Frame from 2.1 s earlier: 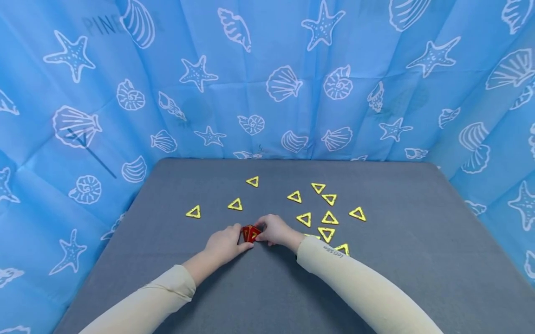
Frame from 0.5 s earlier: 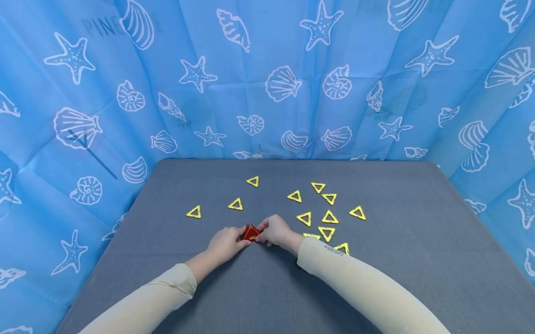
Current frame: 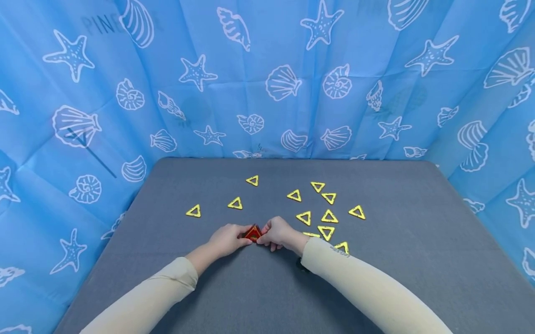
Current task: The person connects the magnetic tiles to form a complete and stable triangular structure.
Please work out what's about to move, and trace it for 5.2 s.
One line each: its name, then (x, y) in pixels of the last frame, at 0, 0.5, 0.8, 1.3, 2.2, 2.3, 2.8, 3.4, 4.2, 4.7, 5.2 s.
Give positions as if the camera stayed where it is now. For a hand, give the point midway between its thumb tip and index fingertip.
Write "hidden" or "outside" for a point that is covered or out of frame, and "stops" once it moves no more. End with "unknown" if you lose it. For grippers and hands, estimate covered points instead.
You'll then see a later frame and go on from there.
red magnetic tile pyramid: (252, 233) (254, 234) (256, 236) (256, 234) (255, 233) (255, 233) (254, 234) (254, 234) (252, 230) (224, 226) (193, 228)
left hand: (258, 234) (258, 234) (253, 238) (256, 246) (257, 241) (257, 241) (258, 240) (258, 239) (255, 233) (228, 229) (196, 231)
right hand: (265, 240) (263, 234) (267, 237) (268, 238) (268, 240) (267, 239) (267, 239) (266, 236) (260, 230) (234, 226) (202, 230)

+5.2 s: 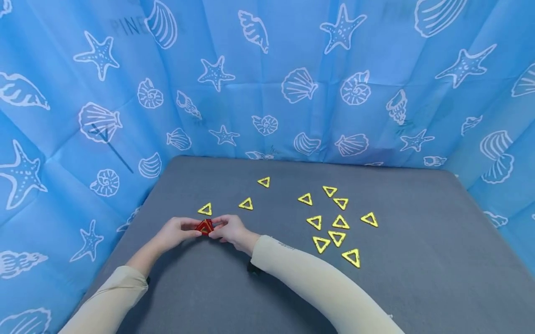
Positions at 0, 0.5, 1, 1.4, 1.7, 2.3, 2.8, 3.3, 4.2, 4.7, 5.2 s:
red magnetic tile pyramid: (205, 226) (189, 225) (187, 217) (185, 212) stops
yellow triangular magnetic tile: (206, 210) (206, 210) (206, 210) (206, 210) (206, 210) (206, 210) (206, 210) (210, 212) (218, 218) (234, 223) (257, 241)
yellow triangular magnetic tile: (247, 204) (247, 204) (247, 204) (247, 204) (247, 204) (247, 204) (247, 204) (247, 204) (250, 206) (260, 211) (274, 220)
left hand: (208, 229) (191, 228) (187, 219) (184, 213) (183, 210) (206, 210) (214, 210) (216, 212) (226, 221) (240, 227) (263, 245)
right hand: (214, 229) (199, 228) (195, 224) (202, 223) (214, 223) (247, 209) (253, 201) (252, 203) (255, 207) (266, 210) (279, 220)

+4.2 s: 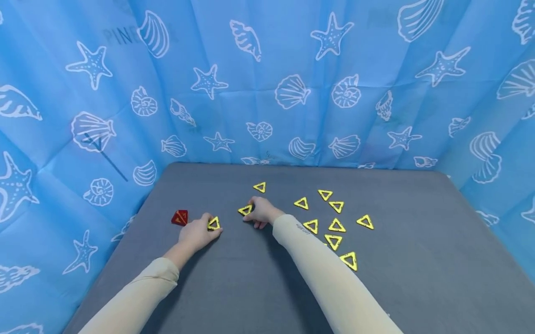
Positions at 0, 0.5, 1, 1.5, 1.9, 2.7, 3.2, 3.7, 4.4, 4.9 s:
yellow triangular magnetic tile: (214, 224) (229, 229) (253, 246) (260, 248) stops
yellow triangular magnetic tile: (246, 211) (255, 215) (270, 224) (277, 230) (271, 231) (263, 233) (262, 232) (261, 233) stops
left hand: (222, 226) (236, 233) (259, 250) (263, 250) (263, 249) stops
right hand: (251, 212) (261, 214) (275, 224) (280, 231) (276, 231) (270, 233) (268, 233) (267, 233) (268, 234) (271, 240)

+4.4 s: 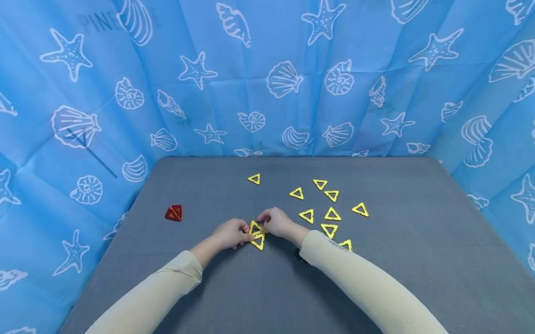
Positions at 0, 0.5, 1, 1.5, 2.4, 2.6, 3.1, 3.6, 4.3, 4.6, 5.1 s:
yellow triangular magnetic tile: hidden hidden hidden hidden (314, 238) (314, 238) (314, 238) (314, 238) (311, 236) (302, 222) (288, 217)
right hand: (263, 227) (267, 232) (268, 232) (267, 232) (305, 215) (315, 222) (317, 236) (315, 239) (311, 236) (303, 224) (288, 216)

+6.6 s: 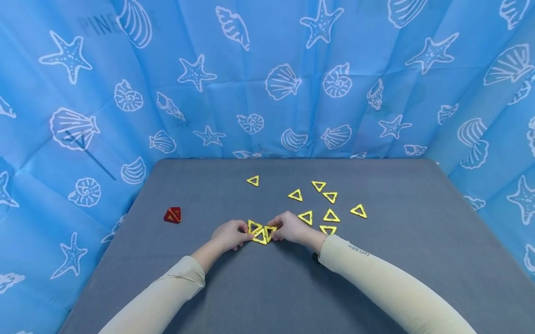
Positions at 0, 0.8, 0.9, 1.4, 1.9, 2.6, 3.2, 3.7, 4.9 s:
yellow triangular magnetic tile: (270, 233) (269, 234) (269, 233) (266, 229) (265, 225) (264, 224) stops
left hand: (255, 237) (256, 237) (256, 237) (256, 235) (256, 232) (256, 225) (257, 226) (258, 227) (262, 228)

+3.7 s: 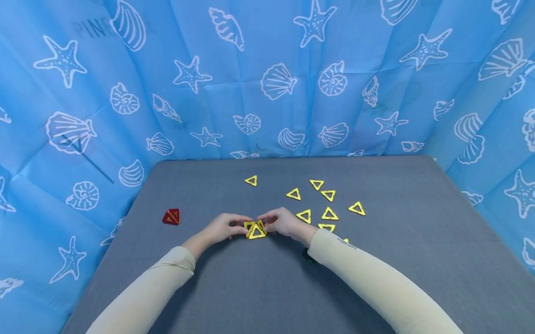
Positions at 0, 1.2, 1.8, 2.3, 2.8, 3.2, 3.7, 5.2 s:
right hand: (266, 224) (264, 227) (263, 229) (265, 230) (265, 230) (264, 228) (273, 222) (344, 247)

